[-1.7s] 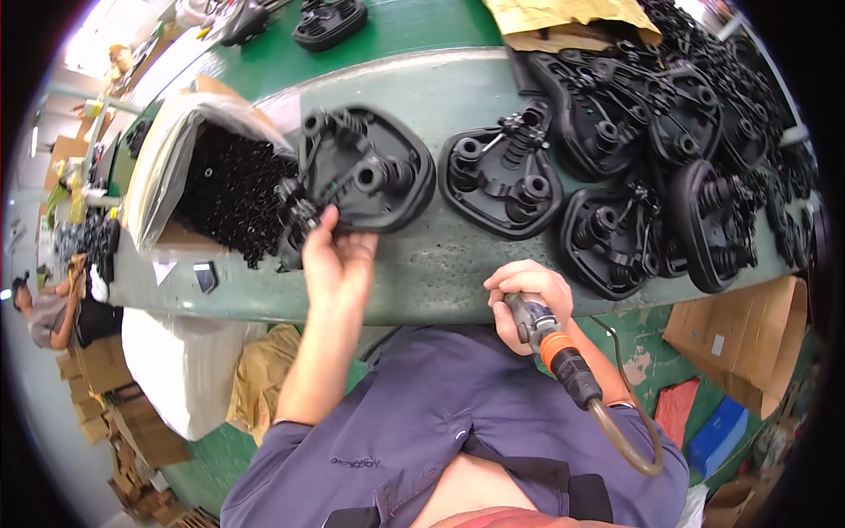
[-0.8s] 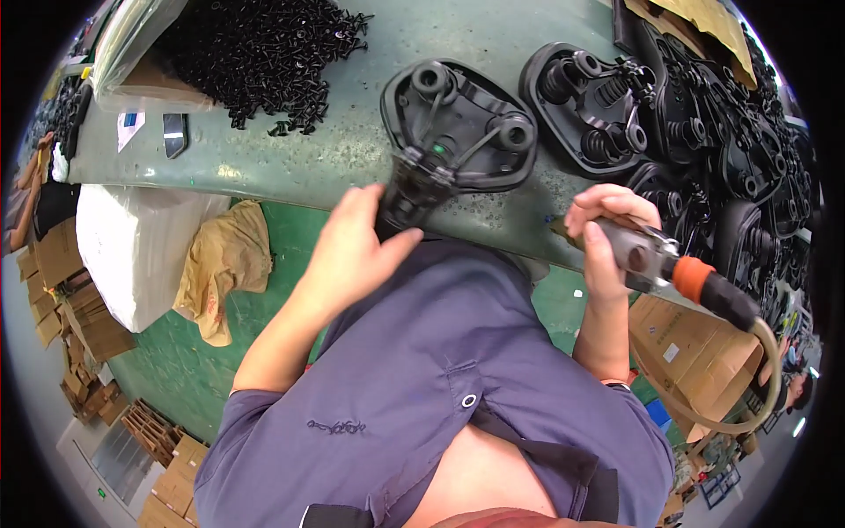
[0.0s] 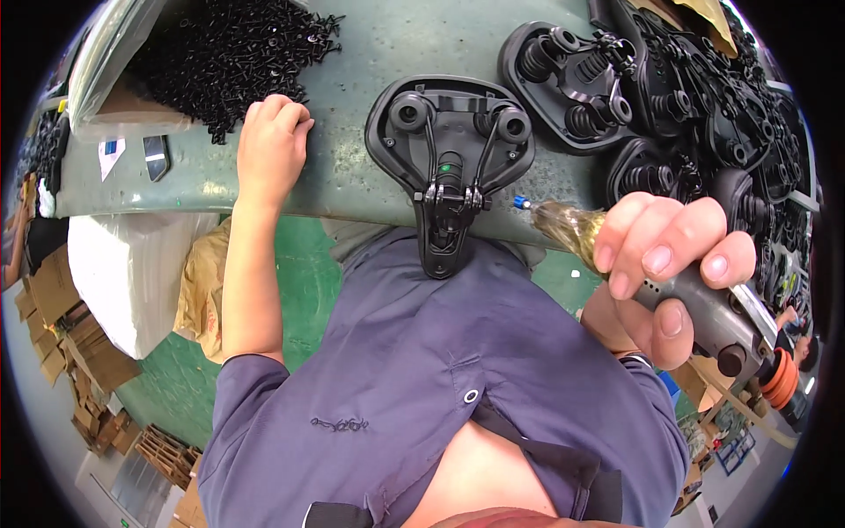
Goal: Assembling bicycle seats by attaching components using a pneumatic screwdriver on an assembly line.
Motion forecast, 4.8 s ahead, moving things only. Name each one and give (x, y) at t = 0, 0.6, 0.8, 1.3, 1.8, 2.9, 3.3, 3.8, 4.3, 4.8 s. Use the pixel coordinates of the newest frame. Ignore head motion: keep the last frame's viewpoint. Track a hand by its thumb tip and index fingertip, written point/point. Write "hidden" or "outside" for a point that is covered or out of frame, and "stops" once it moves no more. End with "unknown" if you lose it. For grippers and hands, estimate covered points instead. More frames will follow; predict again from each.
pneumatic screwdriver with orange collar: (687, 301) (651, 327) (645, 329) (666, 345) (624, 300) (454, 195) (483, 293) (659, 274) (689, 270) (717, 315)
black bicycle seat with springs: (449, 152) (449, 152) (449, 152) (453, 156) (469, 170) (465, 180) (466, 161) (460, 164) stops
left hand: (308, 120)/(304, 115) (432, 223)/(454, 211) (443, 222)/(460, 210) (429, 134)/(423, 86) (423, 164)/(405, 124) (423, 164)/(403, 130) (432, 191)/(402, 160) (296, 129)/(287, 124) (309, 136)/(314, 127) (482, 216)/(500, 204)
right hand: (661, 322)/(719, 275) (628, 384)/(705, 328) (635, 368)/(703, 307) (645, 374)/(718, 343) (606, 309)/(677, 256) (387, 165)/(394, 148) (453, 267)/(452, 210) (634, 281)/(687, 216) (672, 286)/(727, 226) (686, 362)/(756, 320)

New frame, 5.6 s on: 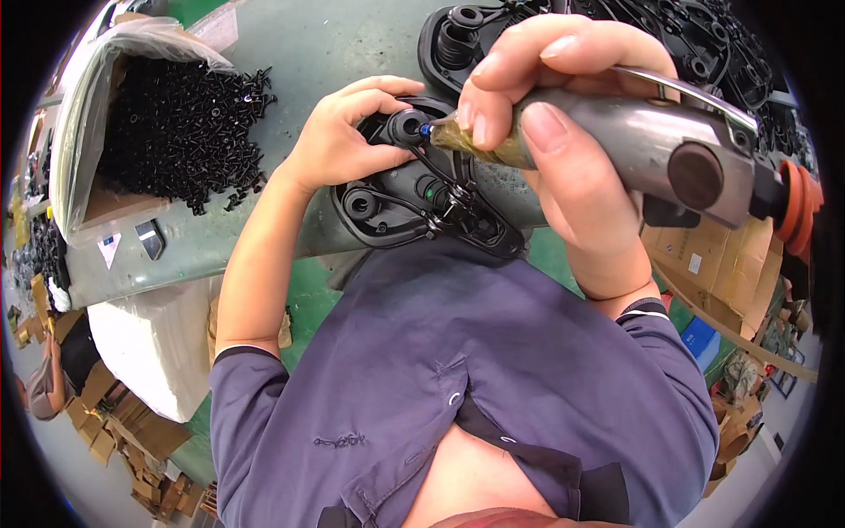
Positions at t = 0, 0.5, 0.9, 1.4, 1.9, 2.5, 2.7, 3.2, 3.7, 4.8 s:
pneumatic screwdriver with orange collar: (647, 152) (520, 109) (480, 102) (661, 192) (587, 170) (578, 184) (575, 188) (604, 185) (649, 191) (613, 178)
black bicycle seat with springs: (420, 182) (430, 195) (433, 190) (286, 53) outside outside outside outside outside hidden
black bicycle seat with springs: (465, 42) (465, 42) (465, 42) (465, 42) (465, 42) (465, 42) (465, 42) (465, 42) (473, 55) (401, 150)
left hand: (405, 152)/(401, 117) (422, 155)/(401, 123) (421, 151)/(403, 123) (227, 36)/(206, 27) unknown
right hand: (529, 108)/(542, 11) (409, 117)/(401, 63) (384, 116)/(370, 92) (592, 169)/(617, 121) (518, 160)/(531, 129) (514, 187)/(522, 174) (505, 175)/(519, 150) (530, 170)/(546, 143) (579, 171)/(602, 136) (544, 168)/(562, 135)

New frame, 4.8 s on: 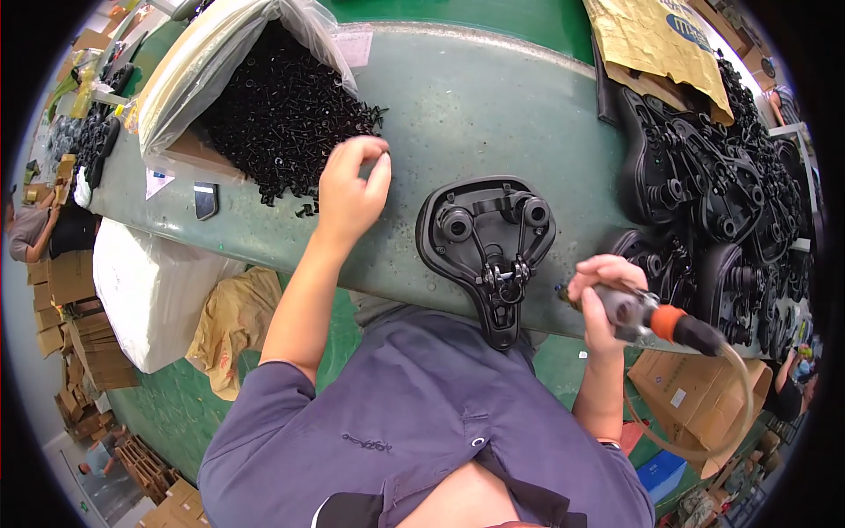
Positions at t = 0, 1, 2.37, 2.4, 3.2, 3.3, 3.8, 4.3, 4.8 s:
pneumatic screwdriver with orange collar: (631, 313) (625, 411) (494, 261) (498, 253) (614, 322) (623, 337) (653, 410) (705, 354) (628, 245)
black bicycle seat with springs: (491, 248) (491, 248) (479, 254) (479, 254) (492, 255) (492, 255) (492, 255) (486, 259) (494, 265)
left hand: (383, 157)/(380, 157) (473, 308)/(486, 316) (466, 239)/(450, 207) (466, 239)/(450, 207) (350, 213)/(340, 207) (351, 210)/(344, 207) (494, 298)/(508, 294) (494, 228)/(516, 180) (511, 236)/(516, 202)
right hand: (581, 291)/(605, 270) (563, 421)/(625, 396) (437, 235)/(451, 211) (437, 228)/(449, 208) (575, 307)/(605, 262) (586, 322)/(619, 286) (606, 421)/(667, 400) (655, 327)/(698, 297) (548, 215)/(575, 186)

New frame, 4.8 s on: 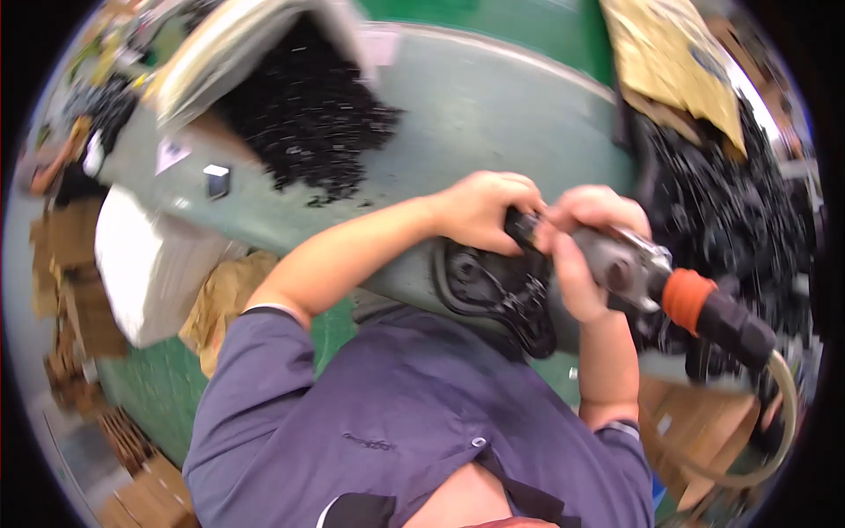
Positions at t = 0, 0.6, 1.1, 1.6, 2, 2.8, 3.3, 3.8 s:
pneumatic screwdriver with orange collar: (627, 271) (628, 254) (621, 348) (610, 391) (621, 427) (659, 420) (661, 402) (652, 421)
black bicycle seat with springs: (495, 277) (519, 267) outside outside stops
black bicycle seat with springs: (658, 199) (658, 199) (658, 199) (658, 199) (657, 208) (624, 190) (529, 259) (529, 259)
left hand: (515, 250)/(523, 218) (524, 252)/(543, 228) outside (671, 190)/(697, 170) (653, 149)/(674, 149) (558, 172)/(567, 139) (420, 249)/(411, 233) (376, 189)/(374, 184)
right hand: (553, 234)/(582, 209) (559, 227)/(587, 196) (595, 336)/(615, 330) (589, 367)/(607, 357) (601, 392)/(628, 388) (644, 389)/(665, 384) (622, 369)/(651, 354) (603, 398)/(641, 374)

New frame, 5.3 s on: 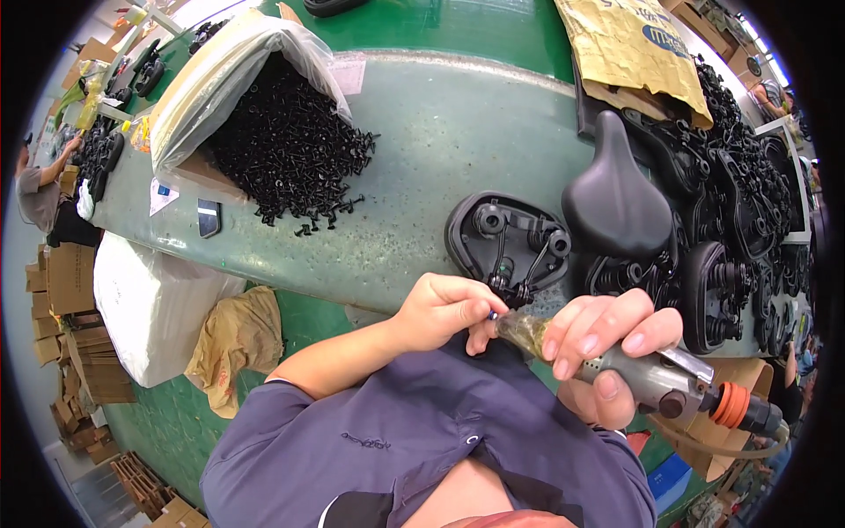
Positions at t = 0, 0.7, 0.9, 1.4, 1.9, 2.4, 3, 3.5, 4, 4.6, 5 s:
pneumatic screwdriver with orange collar: (647, 378) (642, 361) (612, 346) (515, 322) (516, 281) (582, 330) (645, 383) (667, 389) (667, 325) (605, 264) (616, 285)
black bicycle seat with springs: (508, 251) (505, 276) (501, 277) (497, 289) (494, 293) (498, 272) (498, 272) (498, 272) (495, 287) stops
left hand: (483, 304)/(501, 313) (479, 263)/(477, 226) (472, 270)/(468, 235) (474, 274)/(469, 236) (473, 274)/(464, 239) (372, 204)/(358, 189) (504, 307)/(513, 301) (520, 320)/(541, 292) (501, 261)/(518, 234) (510, 264)/(517, 236) (508, 263)/(524, 235)
right hand: (596, 381)/(640, 343) (601, 347)/(653, 317) (560, 337)/(607, 302) (471, 298)/(491, 270) (457, 260)/(465, 247) (558, 329)/(589, 284) (631, 414)/(674, 379) (625, 389)/(671, 367) (623, 297)/(655, 264) (544, 237)/(567, 222) (558, 252)/(587, 217)

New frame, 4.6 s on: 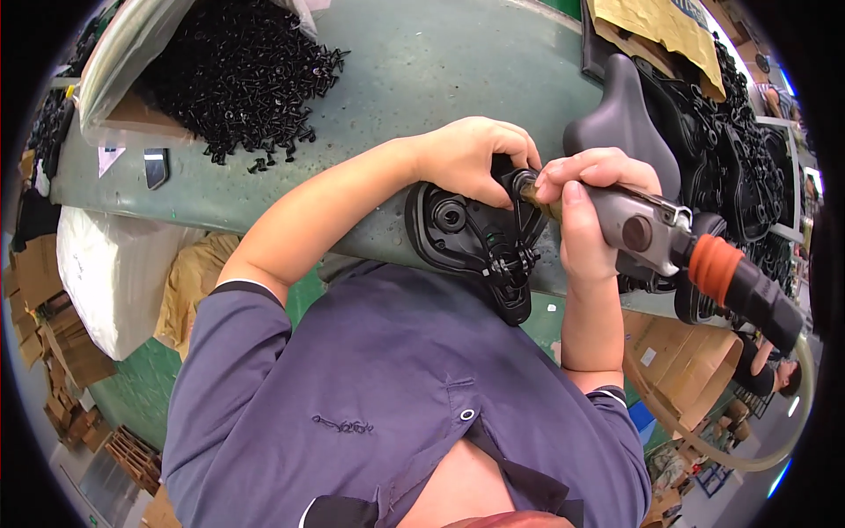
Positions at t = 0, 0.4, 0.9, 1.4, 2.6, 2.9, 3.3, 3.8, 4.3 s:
pneumatic screwdriver with orange collar: (634, 227) (648, 257) (638, 344) (632, 350) (657, 356) (656, 355) (661, 385) (658, 384) (666, 337)
black bicycle seat with springs: (482, 235) (484, 232) outside outside hidden hidden hidden hidden hidden
black bicycle seat with springs: (621, 129) (621, 129) (621, 129) (626, 149) (495, 190) (495, 190) (495, 190) (495, 190) (499, 213)
left hand: (504, 204)/(514, 172) (502, 202)/(523, 173) outside (595, 94)/(642, 96) (324, 154)/(314, 136) (323, 137)/(322, 130) (467, 258)/(486, 247) (476, 246)/(494, 198) (469, 199)/(460, 159)
right hand: (561, 182)/(596, 170) (581, 203)/(627, 171) (591, 296)/(626, 289) (594, 310)/(624, 301) (640, 344)/(684, 316) (626, 347)/(674, 314) (624, 398)/(682, 372) (620, 379)/(673, 359) (636, 333)/(692, 293)

